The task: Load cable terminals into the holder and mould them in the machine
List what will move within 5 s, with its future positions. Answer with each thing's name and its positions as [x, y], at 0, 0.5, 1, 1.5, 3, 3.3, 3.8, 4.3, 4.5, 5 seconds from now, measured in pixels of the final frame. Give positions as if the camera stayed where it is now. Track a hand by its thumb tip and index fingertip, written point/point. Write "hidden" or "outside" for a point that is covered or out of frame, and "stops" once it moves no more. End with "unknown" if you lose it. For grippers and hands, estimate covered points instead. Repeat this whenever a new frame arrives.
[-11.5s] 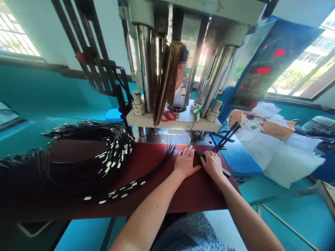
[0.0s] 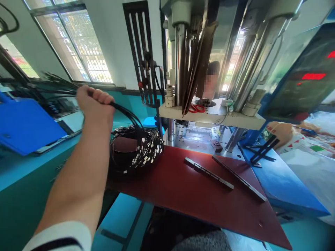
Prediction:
thick bundle of black cables: hidden hidden hidden [97, 161] [84, 169] [60, 174] [62, 181] [19, 191] [7, 190] [17, 188]
left hand: [84, 103]/[99, 98] [112, 132]/[102, 129] outside [70, 190]/[79, 189] [81, 160]/[92, 160] [61, 162]/[74, 159] [53, 171]/[59, 166] [46, 182]/[55, 183] [37, 180]/[51, 178] [29, 182]/[40, 181]

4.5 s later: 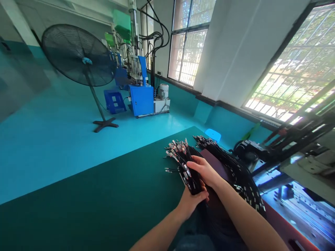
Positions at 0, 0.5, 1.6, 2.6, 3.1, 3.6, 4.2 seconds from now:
thick bundle of black cables: [196, 187] [192, 183] [201, 179] [201, 182] [205, 185] [204, 185] [225, 164]
left hand: [209, 192]/[206, 188] [201, 186]/[198, 184] [201, 176]/[198, 182] [203, 180]/[201, 183] [190, 179]/[188, 179] [185, 170]/[181, 169] [225, 137]/[211, 132]
right hand: [186, 164]/[186, 162] [189, 164]/[190, 159] [200, 155]/[197, 153] [196, 158]/[191, 156] [207, 152]/[211, 156] [203, 158]/[208, 158] [222, 138]/[221, 145]

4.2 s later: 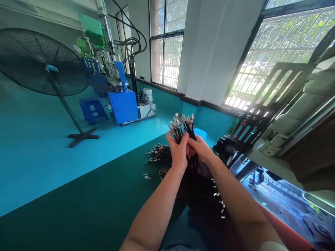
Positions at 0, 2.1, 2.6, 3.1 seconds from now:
thick bundle of black cables: [191, 160] [19, 239] hidden hidden
right hand: [186, 136]/[187, 142] [149, 96]/[149, 97] outside outside

